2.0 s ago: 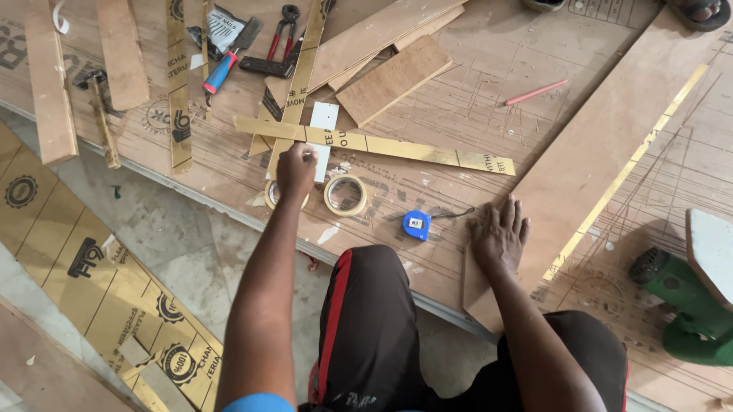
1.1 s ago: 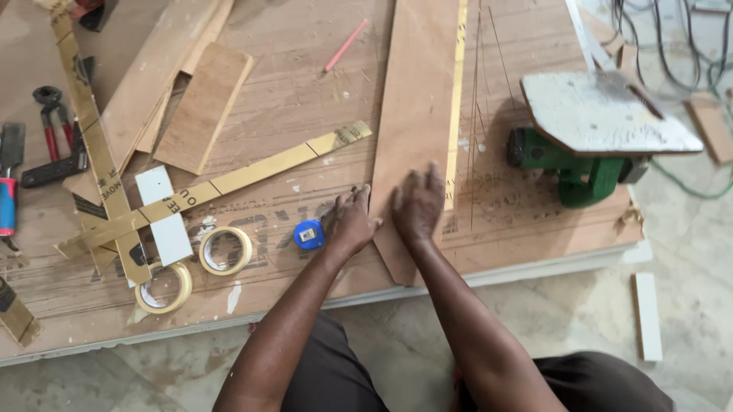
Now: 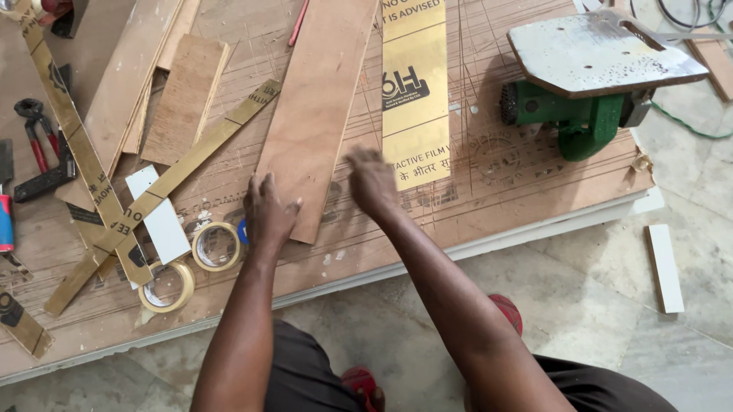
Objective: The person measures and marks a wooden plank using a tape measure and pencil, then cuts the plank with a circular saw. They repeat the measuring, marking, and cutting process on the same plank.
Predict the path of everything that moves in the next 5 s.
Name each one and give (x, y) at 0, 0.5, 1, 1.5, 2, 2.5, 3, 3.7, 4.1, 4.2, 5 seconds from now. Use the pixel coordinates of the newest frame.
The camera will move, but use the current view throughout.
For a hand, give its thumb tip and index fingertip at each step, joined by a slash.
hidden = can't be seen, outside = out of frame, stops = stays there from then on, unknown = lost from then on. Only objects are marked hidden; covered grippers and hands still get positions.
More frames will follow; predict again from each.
wide gold acrylic strip: (413, 74) (413, 74) (426, 67) (419, 61) (419, 61) (425, 63) (451, 145) (425, 118) stops
blue tape measure: (243, 231) (254, 244) (373, 208) (417, 165) (403, 156) (422, 187) (387, 80) (351, 9) (350, 3) (350, 3) outside
red pencil: (299, 22) (299, 22) (299, 22) (299, 22) (299, 22) (299, 22) (299, 22) (299, 22) (299, 22) (299, 22) outside
left hand: (301, 202)/(269, 172) (268, 264)/(259, 220) (388, 220)/(382, 190) (430, 168)/(416, 165) (408, 173)/(396, 155) (426, 200)/(417, 178) (404, 100)/(383, 83) (381, 49)/(379, 37) (378, 44)/(369, 36) (384, 43)/(373, 32) (381, 39)/(379, 35)
right hand: (351, 173)/(344, 151) (399, 165)/(429, 155) (430, 159)/(480, 138) (445, 157)/(458, 155) (434, 158)/(439, 151) (452, 156)/(463, 157) (510, 198)/(514, 193) (425, 24)/(424, 32) (315, 3)/outside (279, 10)/(281, 5) (254, 39)/(251, 30)

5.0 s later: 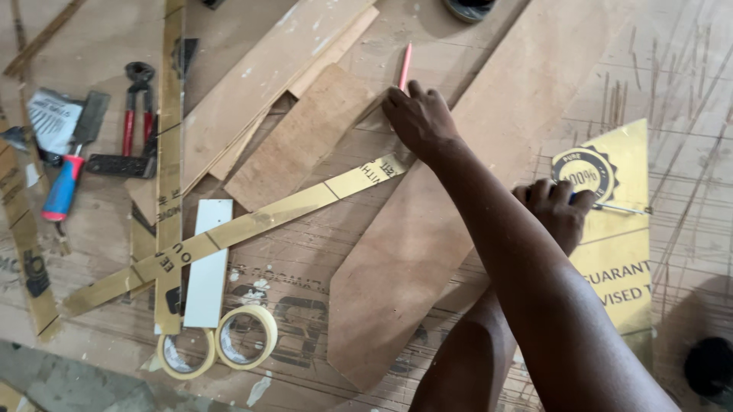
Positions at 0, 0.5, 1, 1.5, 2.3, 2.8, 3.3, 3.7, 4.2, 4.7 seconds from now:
blue tape measure: (569, 197) (555, 192) hidden hidden hidden hidden hidden hidden hidden hidden
red pencil: (404, 71) (619, 162) (603, 260) (609, 254) (600, 247) (602, 249) (613, 233) (716, 210) (669, 210) (696, 227)
left hand: (562, 202)/(561, 193) (566, 196)/(568, 182) (557, 183)/(555, 178) (574, 184)/(573, 180) (569, 176)/(570, 169) (571, 177)/(572, 165) (575, 174)/(576, 163) stops
right hand: (394, 120)/(395, 106) (640, 190)/(649, 184) (590, 260)/(602, 260) (602, 251)/(611, 244) (597, 244)/(610, 227) (597, 245)/(611, 229) (640, 245)/(648, 235) outside/(731, 213) (642, 199)/(647, 199) (700, 208)/(691, 200)

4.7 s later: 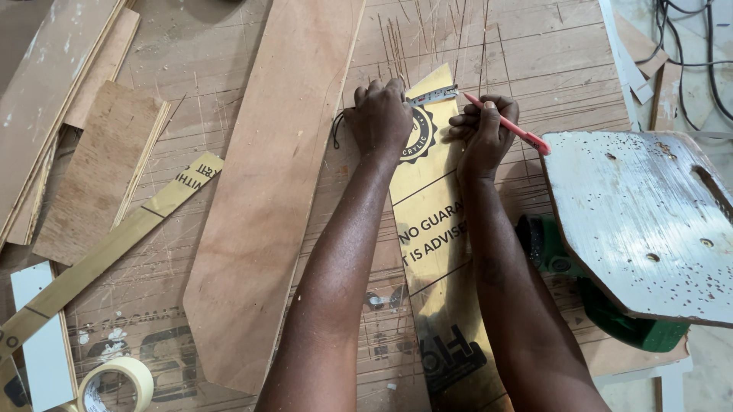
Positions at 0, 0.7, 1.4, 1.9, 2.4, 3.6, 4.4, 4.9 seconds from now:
red pencil: (507, 124) (475, 124) (501, 125) (477, 125) (492, 118) hidden (465, 106) (461, 105)
left hand: (402, 102)/(398, 98) (400, 104)/(396, 98) (399, 108)/(397, 108) (401, 107)/(396, 104) (399, 98)/(399, 87) (425, 103)/(426, 94) (361, 98)/(360, 89) (288, 120)/(285, 109)
right hand: (491, 104)/(484, 99) (442, 112)/(447, 108) (474, 110)/(468, 112) (446, 113)/(448, 115) (461, 105)/(458, 105) (447, 113)/(454, 106) (434, 97)/(434, 100) unknown

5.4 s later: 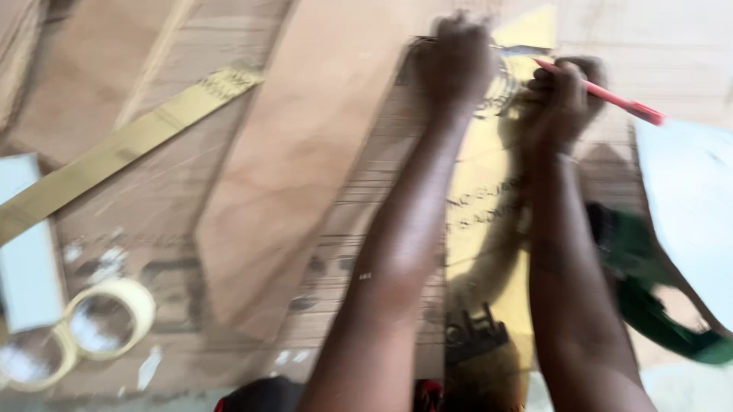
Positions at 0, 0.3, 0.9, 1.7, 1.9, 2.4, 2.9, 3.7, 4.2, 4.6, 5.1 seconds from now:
red pencil: (600, 93) (649, 123) (646, 132) (633, 125) (633, 127) (633, 125) (606, 114) (599, 105) (596, 104) stops
left hand: (473, 40)/(478, 19) (516, 50)/(513, 45) (515, 54)/(513, 57) (517, 54)/(518, 41) (517, 52)/(519, 39) (519, 52)/(516, 44) (518, 54)/(518, 44) (520, 56)/(516, 53) stops
right hand: (563, 70)/(555, 75) (636, 85)/(628, 81) (644, 94)/(633, 86) (615, 89)/(611, 86) (620, 92)/(617, 88) (621, 91)/(618, 87) (572, 80)/(578, 80) (569, 81)/(566, 84) (566, 78)/(564, 82) stops

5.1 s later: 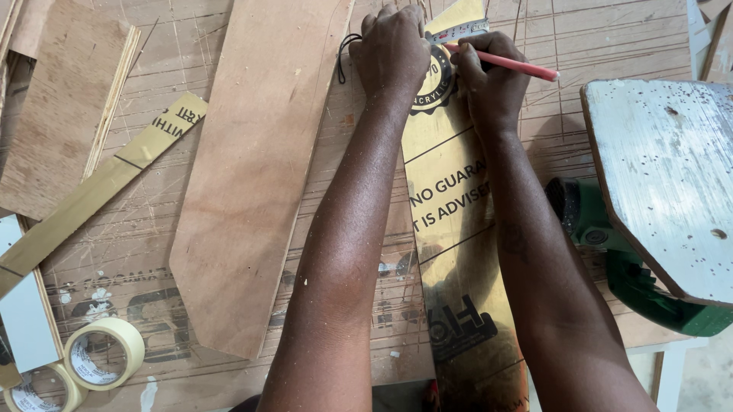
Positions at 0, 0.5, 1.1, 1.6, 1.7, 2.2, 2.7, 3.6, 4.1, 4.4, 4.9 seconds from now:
wide gold acrylic strip: (457, 246) (457, 246) (457, 246) (457, 246) (457, 246) (457, 246) (457, 246) (457, 246) (457, 246) (460, 251) (459, 261)
blue tape measure: hidden hidden hidden hidden hidden hidden hidden hidden (398, 151) (377, 234) (374, 202)
red pencil: (502, 62) (503, 64) (503, 65) (500, 62) (503, 65) (500, 63) (504, 66) (534, 62) (534, 70) (507, 69) (473, 222)
left hand: (418, 32)/(415, 31) (417, 31)/(413, 32) (417, 32)/(414, 34) (419, 36)/(415, 34) (419, 36)/(415, 33) (418, 36)/(413, 33) (417, 35)/(412, 31) (415, 26)/(413, 34) (398, 100)/(392, 93) (383, 190)/(384, 191) (372, 165)/(372, 163)
right hand: (465, 47)/(465, 51) (466, 49)/(467, 53) (465, 48)/(467, 53) (465, 47)/(465, 51) (466, 49)/(467, 53) (466, 50)/(466, 54) (466, 49)/(468, 55) (507, 39)/(491, 44) (530, 21)/(516, 14) (503, 21)/(497, 22) (452, 210)/(458, 178)

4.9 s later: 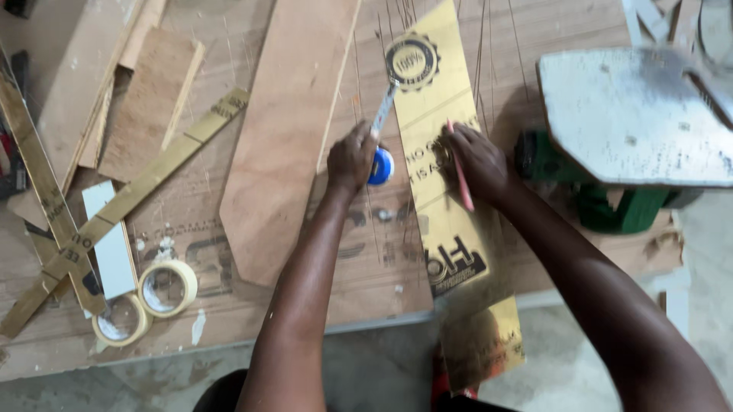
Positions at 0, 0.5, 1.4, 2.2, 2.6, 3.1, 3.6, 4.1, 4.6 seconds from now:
wide gold acrylic strip: (449, 195) (464, 206) (435, 133) stops
blue tape measure: (379, 166) (386, 165) (391, 198) (391, 205) (384, 171) hidden hidden hidden hidden
red pencil: (460, 172) (529, 362) (504, 224) (488, 188) (498, 187) (495, 190) (494, 190) (493, 187) (474, 184)
left hand: (374, 132)/(375, 136) (384, 128)/(387, 135) (408, 167)/(404, 167) (415, 179)/(411, 177) (396, 170)/(393, 167) (394, 167)/(392, 163) (393, 170)/(393, 169) (393, 171)/(394, 170) (400, 169)/(397, 168)
right hand: (442, 165)/(442, 135) (530, 370)/(493, 325) (491, 230)/(495, 192) (480, 170)/(476, 168) (488, 165)/(486, 157) (486, 164)/(484, 158) (486, 166)/(481, 159) (486, 163)/(483, 159) (475, 166)/(476, 161)

